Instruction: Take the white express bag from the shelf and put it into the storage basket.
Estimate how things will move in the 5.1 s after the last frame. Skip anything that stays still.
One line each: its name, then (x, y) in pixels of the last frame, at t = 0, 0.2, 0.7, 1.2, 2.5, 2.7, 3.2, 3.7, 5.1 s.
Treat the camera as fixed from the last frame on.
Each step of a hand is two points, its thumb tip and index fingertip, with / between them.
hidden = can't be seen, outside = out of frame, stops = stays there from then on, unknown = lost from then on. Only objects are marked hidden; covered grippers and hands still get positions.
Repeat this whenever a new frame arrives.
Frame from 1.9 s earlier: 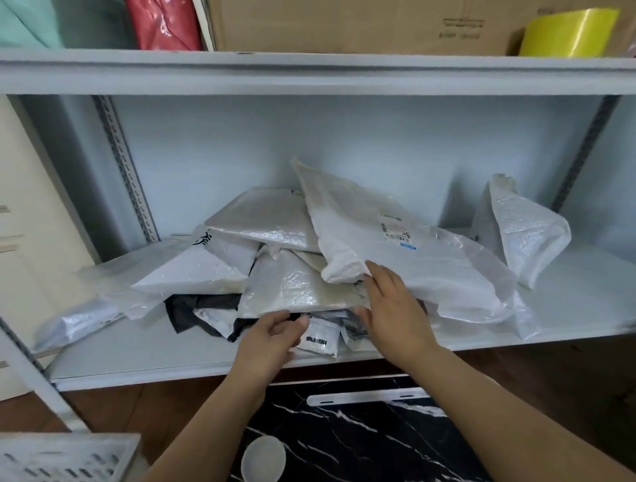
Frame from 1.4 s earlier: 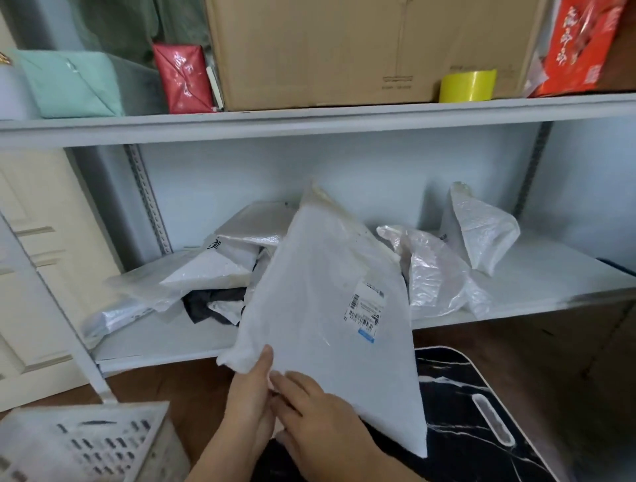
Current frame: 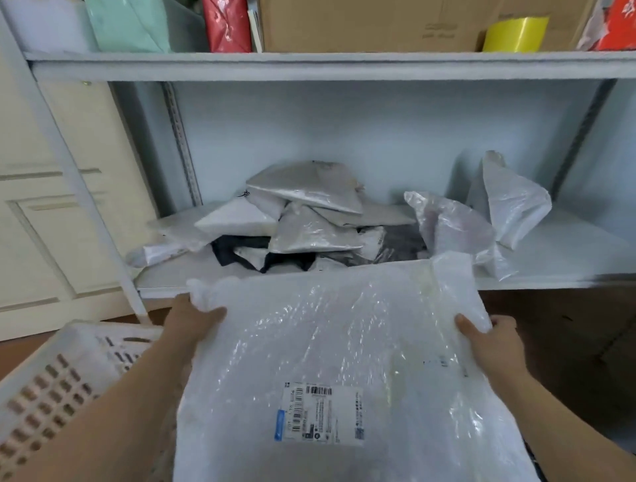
large white bubble mailer with blue-marked label: (343, 383) (352, 384) (342, 384) (332, 372) (332, 366) (332, 366) (332, 371) (337, 380) (340, 375)
left hand: (228, 303)/(195, 299) (238, 320)/(228, 303) (325, 368)/(316, 347) (329, 364)/(316, 340) (331, 354)/(323, 333) (331, 354)/(323, 332) (330, 357)/(322, 335) (328, 428)/(314, 407) (336, 364)/(334, 345)
right hand: (456, 316)/(482, 320) (466, 333)/(477, 326) (385, 359)/(400, 330) (335, 351)/(346, 323) (333, 355)/(341, 330) (333, 353)/(340, 330) (333, 353)/(341, 330) (335, 427)/(345, 408) (341, 357)/(342, 342)

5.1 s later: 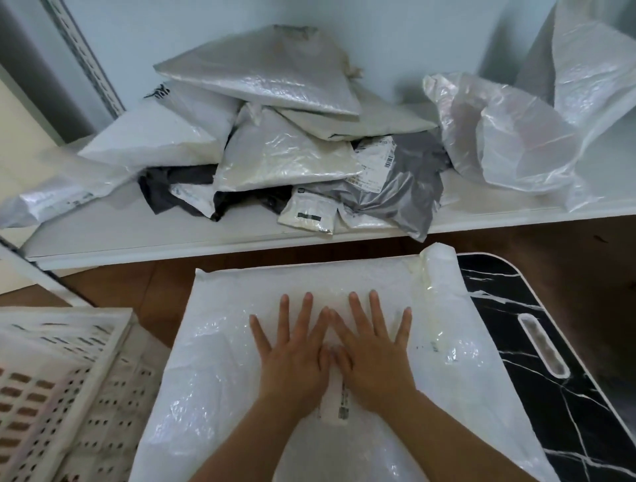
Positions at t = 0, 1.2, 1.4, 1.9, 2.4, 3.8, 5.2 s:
large white bubble mailer with blue-marked label: (333, 378) (329, 365) (328, 367) (326, 365) (330, 368) (330, 383) (328, 402)
left hand: (327, 348)/(323, 317) (300, 320)/(287, 292) (301, 321)/(288, 293) (300, 319)/(283, 293) (299, 319)/(279, 293) (251, 427)/(223, 386) (307, 418)/(287, 380)
right hand: (334, 340)/(336, 313) (368, 325)/(373, 292) (368, 324)/(374, 292) (374, 313)/(391, 276) (381, 309)/(399, 275) (420, 444)/(429, 401) (321, 448)/(339, 389)

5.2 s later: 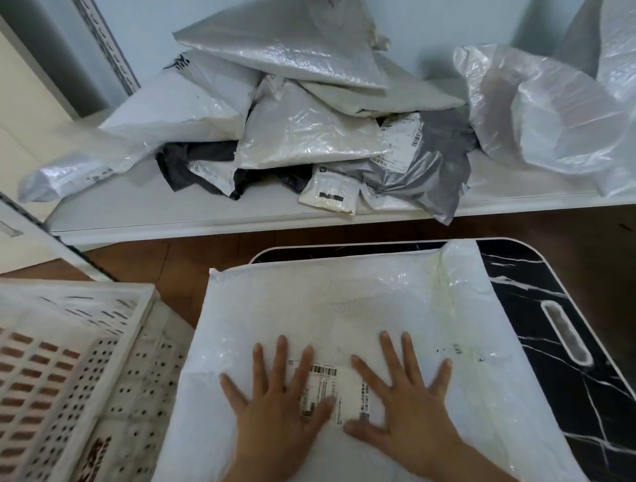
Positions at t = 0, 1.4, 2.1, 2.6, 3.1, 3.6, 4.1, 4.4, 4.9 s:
large white bubble mailer with blue-marked label: (348, 383) (266, 424) outside outside (35, 460) (57, 465) (64, 467) (73, 464) (64, 389)
left hand: (328, 397)/(306, 360) outside unknown
right hand: (342, 426)/(358, 370) (386, 454)/outside outside (68, 391)/(90, 319) (64, 433)/(95, 368) (133, 399)/(149, 366) (128, 385)/(138, 370) (102, 378)/(101, 360) (133, 322)/(139, 296)

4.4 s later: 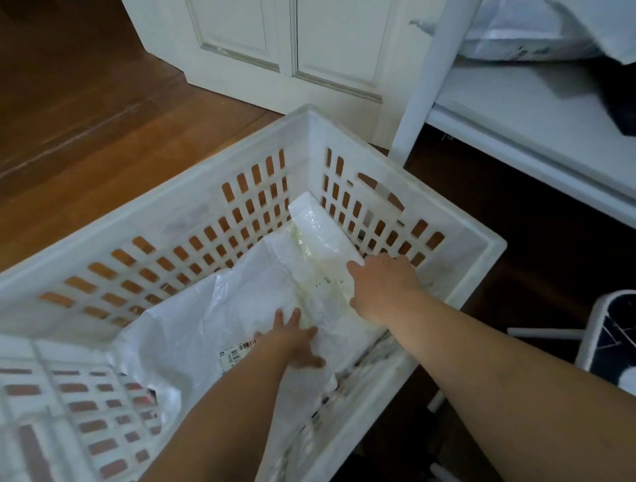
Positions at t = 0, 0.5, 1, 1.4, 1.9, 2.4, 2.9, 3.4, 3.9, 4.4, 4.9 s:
large white bubble mailer with blue-marked label: (258, 328) (287, 245) stops
medium glossy white bubble mailer: outside outside outside outside outside outside (630, 481) outside outside outside outside
left hand: (325, 360)/(315, 319) (471, 261)/(452, 216) outside unknown
right hand: (354, 289)/(352, 265) (540, 300)/(538, 261) unknown

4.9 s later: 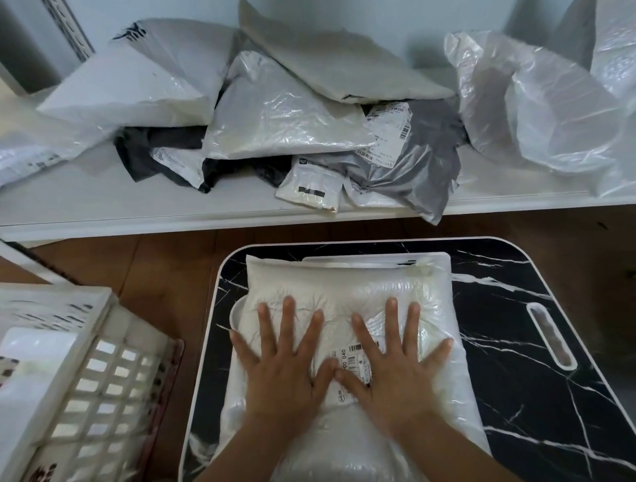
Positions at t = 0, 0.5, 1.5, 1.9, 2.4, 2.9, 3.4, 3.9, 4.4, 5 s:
medium glossy white bubble mailer: (343, 368) (346, 367) (346, 370) (346, 359) (348, 368) (354, 399) (351, 382) (361, 424) outside outside
left hand: (331, 353)/(314, 310) (330, 352)/(315, 314) (321, 337)/(311, 331) (331, 324)/(326, 293) (323, 329)/(316, 306) (319, 451)/(307, 399) (320, 437)/(308, 388) (289, 394)/(235, 361) (24, 424)/(49, 397) outside
right hand: (336, 363)/(360, 317) (335, 364)/(353, 317) (340, 328)/(353, 323) (333, 327)/(344, 281) (318, 406)/(324, 343) (352, 438)/(370, 398) (353, 435)/(371, 383) (447, 408)/(487, 375) (342, 408)/(350, 408) outside

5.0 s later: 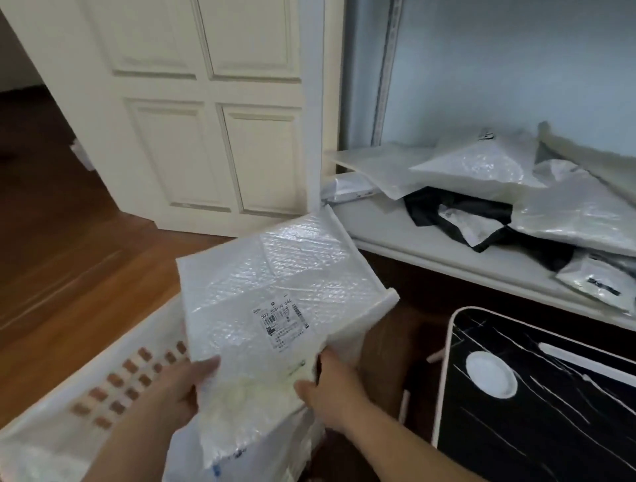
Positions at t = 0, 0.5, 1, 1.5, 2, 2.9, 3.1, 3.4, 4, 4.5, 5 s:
medium glossy white bubble mailer: (273, 323) (262, 364) (254, 391) (247, 381) (316, 327) stops
off-white express bag with handwritten label: (601, 167) (601, 167) (601, 167) (601, 167) (601, 167) (601, 167) (601, 167) (634, 194) (604, 425) outside outside
right hand: (294, 383)/(303, 361) (299, 347)/(316, 324) (300, 353)/(319, 350) (296, 355)/(314, 347) (331, 341)/(338, 311) outside outside outside outside outside outside/(600, 457)

